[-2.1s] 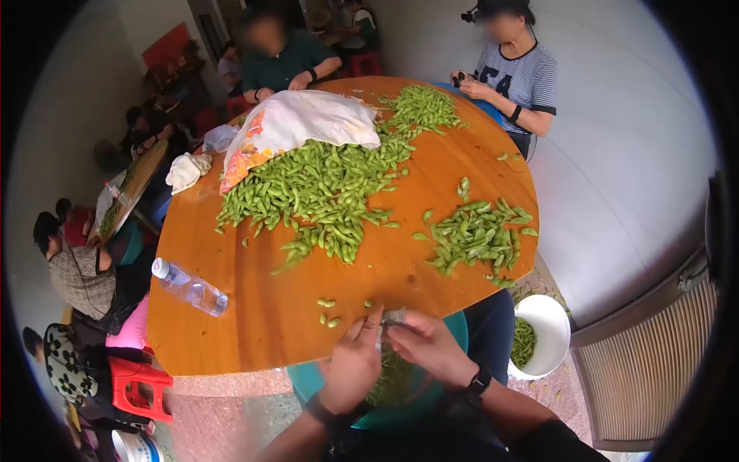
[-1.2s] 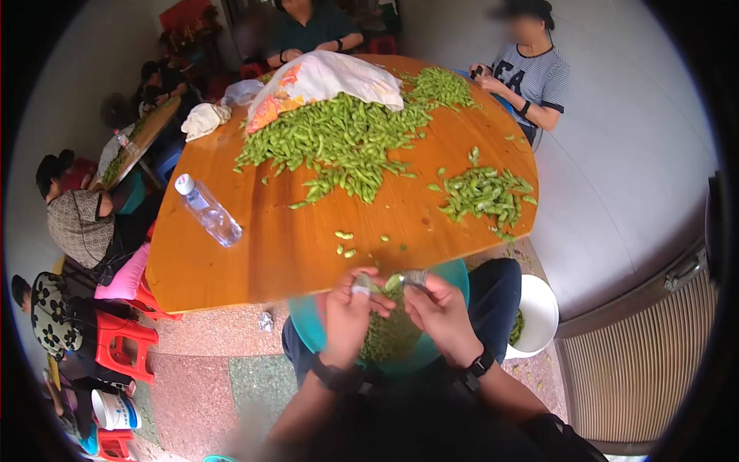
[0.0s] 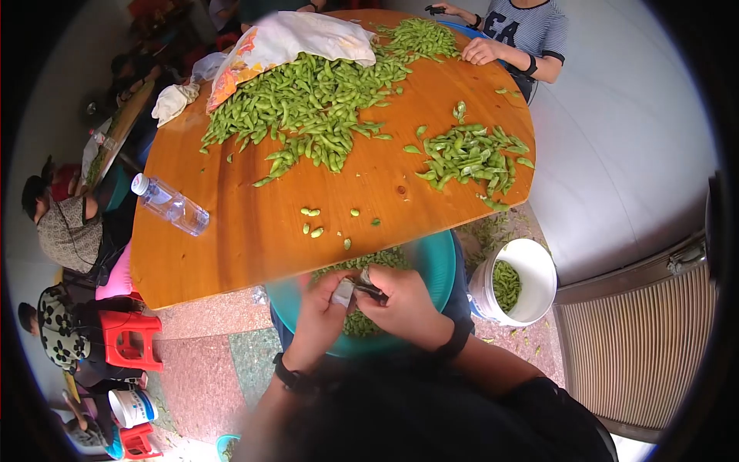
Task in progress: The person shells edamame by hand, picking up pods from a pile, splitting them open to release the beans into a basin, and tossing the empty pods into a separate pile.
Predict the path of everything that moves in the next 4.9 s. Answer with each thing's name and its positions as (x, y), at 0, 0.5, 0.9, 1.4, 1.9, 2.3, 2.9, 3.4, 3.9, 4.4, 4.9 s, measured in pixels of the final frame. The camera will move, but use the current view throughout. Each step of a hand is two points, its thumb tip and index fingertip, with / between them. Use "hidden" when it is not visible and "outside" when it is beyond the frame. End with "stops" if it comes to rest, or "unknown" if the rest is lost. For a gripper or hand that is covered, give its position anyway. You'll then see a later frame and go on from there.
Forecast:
small dark shelling blade: (369, 290) (387, 250) (400, 218) (416, 178) (376, 235) (378, 252) (392, 241) (386, 246) (380, 262) (388, 275) (384, 279)
green edamame pod: (361, 277) (423, 198) hidden hidden hidden hidden hidden hidden hidden hidden hidden
green edamame pod: hidden hidden hidden hidden (358, 228) (360, 249) (368, 241) (363, 246) (367, 244) (370, 253) (367, 265)
left hand: (345, 286)/(355, 274) (329, 289)/(335, 279) (341, 210)/(343, 195) (328, 168)/(323, 167) (354, 243)/(358, 218) (356, 263)/(361, 243) (335, 255)/(343, 243) (340, 263)/(347, 252) (351, 276)/(364, 270) (362, 279)/(365, 266) (359, 279)/(368, 274)
right hand: (362, 293)/(375, 288) (374, 236)/(381, 228) (432, 186)/(435, 179) (420, 188)/(420, 182) (374, 242)/(373, 254) (374, 257)/(364, 255) (387, 246)/(383, 245) (378, 253)/(370, 251) (372, 264)/(376, 275) (373, 276)/(382, 272) (372, 286)/(372, 284)

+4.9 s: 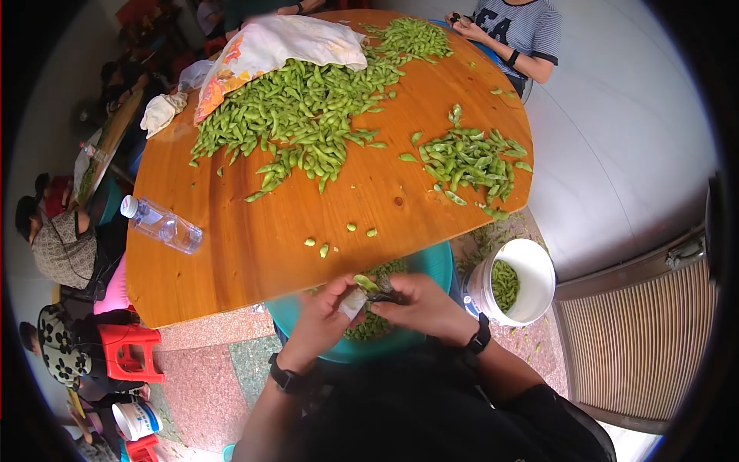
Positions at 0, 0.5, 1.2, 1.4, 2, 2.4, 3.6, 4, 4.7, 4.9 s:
small dark shelling blade: (385, 297) (443, 189) (383, 234) (384, 248) (386, 260) (382, 270) (458, 179) (460, 181) (380, 238) (379, 255)
green edamame pod: hidden hidden (365, 229) (368, 245) (363, 262) (363, 268) hidden hidden hidden hidden
left hand: (359, 297)/(368, 291) (326, 209)/(317, 200) (355, 251)/(369, 218) (359, 259)/(368, 231) (352, 271)/(365, 249) (351, 268)/(362, 249) (343, 300)/(354, 287) (323, 163)/(327, 150) (361, 253)/(360, 218) (360, 268)/(361, 235)
right hand: (373, 305)/(372, 302) (444, 203)/(452, 205) (386, 243)/(387, 259) (384, 257)/(385, 270) (383, 266)/(372, 269) (373, 273)/(369, 276) (455, 189)/(454, 201) (460, 188)/(461, 197) (383, 247)/(385, 266) (380, 262)/(383, 278)

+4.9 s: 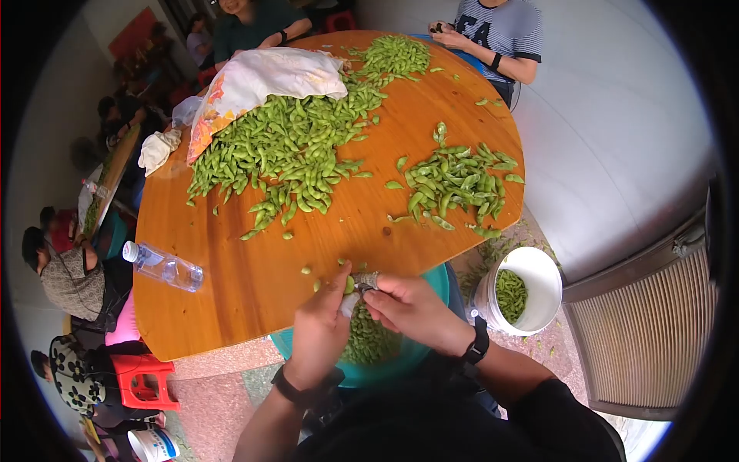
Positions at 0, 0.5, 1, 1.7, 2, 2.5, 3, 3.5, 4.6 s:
small dark shelling blade: (366, 289) (372, 306) (367, 313) (358, 324) (366, 319) (361, 322) (450, 193) (446, 204) (382, 289)
green edamame pod: (350, 284) (352, 305) (350, 315) (346, 322) (352, 315) (345, 320) (430, 194) hidden hidden
left hand: (350, 301)/(348, 270) (346, 320)/(353, 291) (344, 314)/(353, 293) (328, 323)/(343, 309) (348, 326)/(356, 305) (338, 323)/(348, 312) (341, 323)/(347, 311) (313, 208)/(313, 198) (356, 307)/(366, 276)
right hand: (367, 296)/(372, 311) (372, 310)/(367, 318) (364, 318)/(357, 325) (358, 328)/(352, 333) (363, 322)/(365, 332) (361, 326)/(365, 336) (449, 202)/(449, 215) (444, 214)/(449, 228) (379, 294)/(373, 299)

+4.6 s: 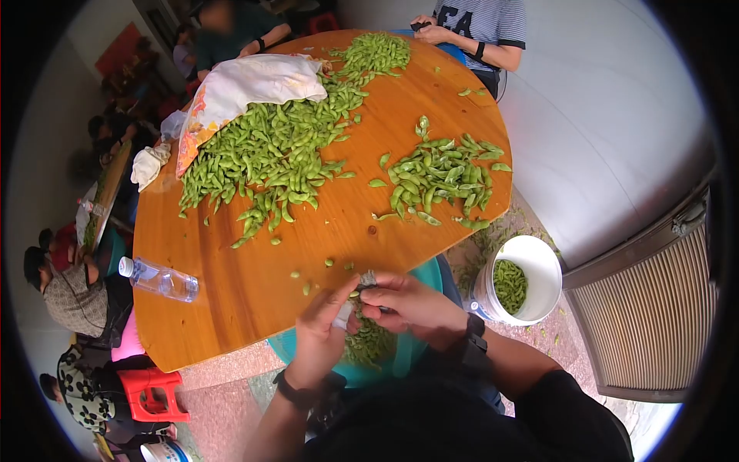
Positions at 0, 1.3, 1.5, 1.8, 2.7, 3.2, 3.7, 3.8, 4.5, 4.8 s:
small dark shelling blade: (367, 289) (365, 280) (344, 306) (343, 311) (351, 294) (371, 301) (462, 228) (452, 256) (425, 289) (461, 204)
green edamame pod: (354, 296) (347, 279) (334, 299) (328, 304) (331, 296) (336, 312) hidden hidden hidden hidden
left hand: (343, 308)/(351, 277) (316, 301)/(317, 277) (335, 307)/(335, 283) (326, 311)/(325, 282) (310, 312)/(319, 290) (334, 315)/(342, 289) (362, 347)/(366, 340) (372, 356)/(373, 351) (373, 324)/(378, 315) (273, 220)/(268, 215)
right hand: (364, 293)/(358, 299) (365, 289)/(364, 287) (341, 310)/(339, 315) (342, 308)/(341, 312) (353, 289)/(345, 288) (352, 313)/(357, 311) (455, 239)/(450, 231) (444, 267)/(440, 255) (407, 291)/(413, 284) (456, 217)/(458, 215)

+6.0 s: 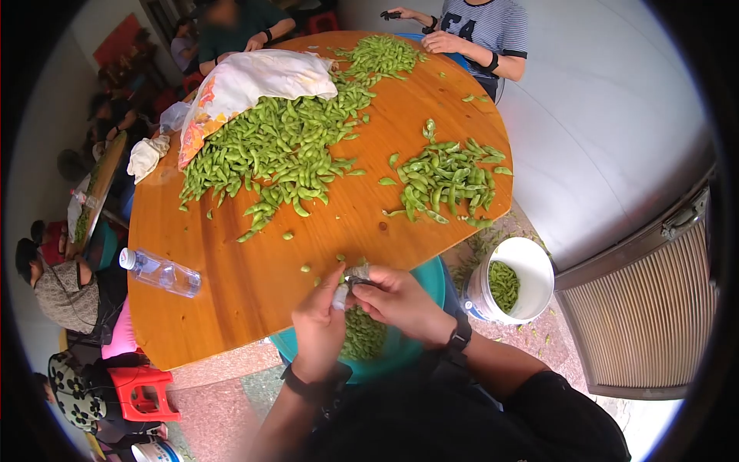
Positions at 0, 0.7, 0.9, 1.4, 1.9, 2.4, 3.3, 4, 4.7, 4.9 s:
small dark shelling blade: (361, 282) (372, 292) (371, 298) (368, 305) (383, 275) (404, 267) (386, 298) (413, 250) (432, 212) (421, 221)
green edamame pod: (345, 280) (349, 285) (348, 289) (347, 298) (360, 275) hidden hidden hidden hidden hidden
left hand: (338, 296)/(342, 268) (346, 297)/(346, 275) (348, 303)/(343, 281) (340, 301)/(352, 291) (351, 314)/(357, 295) (343, 294)/(349, 273) (356, 309)/(365, 278) (349, 306)/(357, 295) (257, 220)/(250, 218) (252, 228)/(252, 214)
right hand: (355, 286)/(345, 294) (366, 300)/(362, 296) (366, 304)/(365, 299) (363, 312)/(358, 309) (379, 284)/(372, 283) (405, 272)/(400, 278) (382, 304)/(385, 305) (378, 321)/(381, 320) (430, 219)/(441, 223) (415, 229)/(411, 224)

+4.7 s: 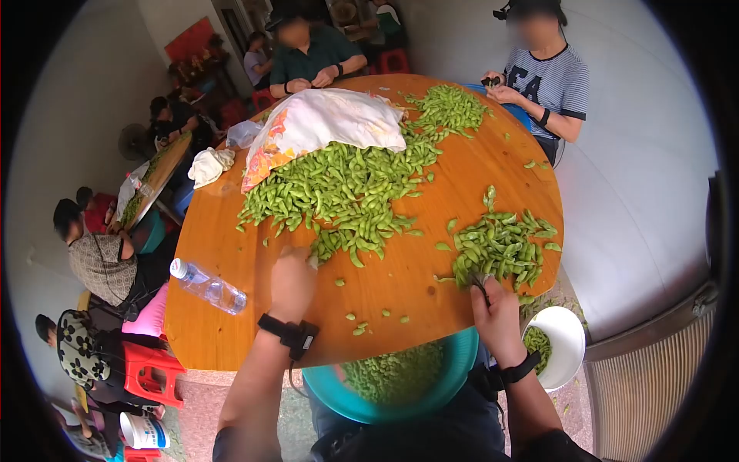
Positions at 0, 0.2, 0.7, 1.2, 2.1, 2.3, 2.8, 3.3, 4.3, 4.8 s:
small dark shelling blade: (479, 285) (467, 294) (386, 324) (396, 331) (453, 289) (467, 283) (425, 307) (415, 338) (417, 351) (415, 352)
green edamame pod: hidden hidden (374, 323) (379, 333) (439, 288) stops
green edamame pod: hidden hidden hidden hidden (350, 262) (352, 262) (401, 295) (401, 332) (397, 353) (396, 350)
left hand: (312, 261)/(306, 257) (307, 268)/(309, 255) (372, 330)/(372, 305) (376, 337)/(377, 314) (344, 317)/(352, 305) (337, 274)/(350, 260) (378, 319)/(394, 295) (377, 350)/(397, 323) (384, 353)/(400, 336) (391, 357)/(399, 339)
right hand: (476, 291)/(485, 297) (460, 300)/(457, 295) (387, 335)/(389, 344) (395, 337)/(386, 335) (455, 298)/(461, 298) (465, 291)/(470, 292) (428, 314)/(418, 312) (416, 345)/(402, 345) (416, 353)/(407, 359) (411, 358)/(405, 359)

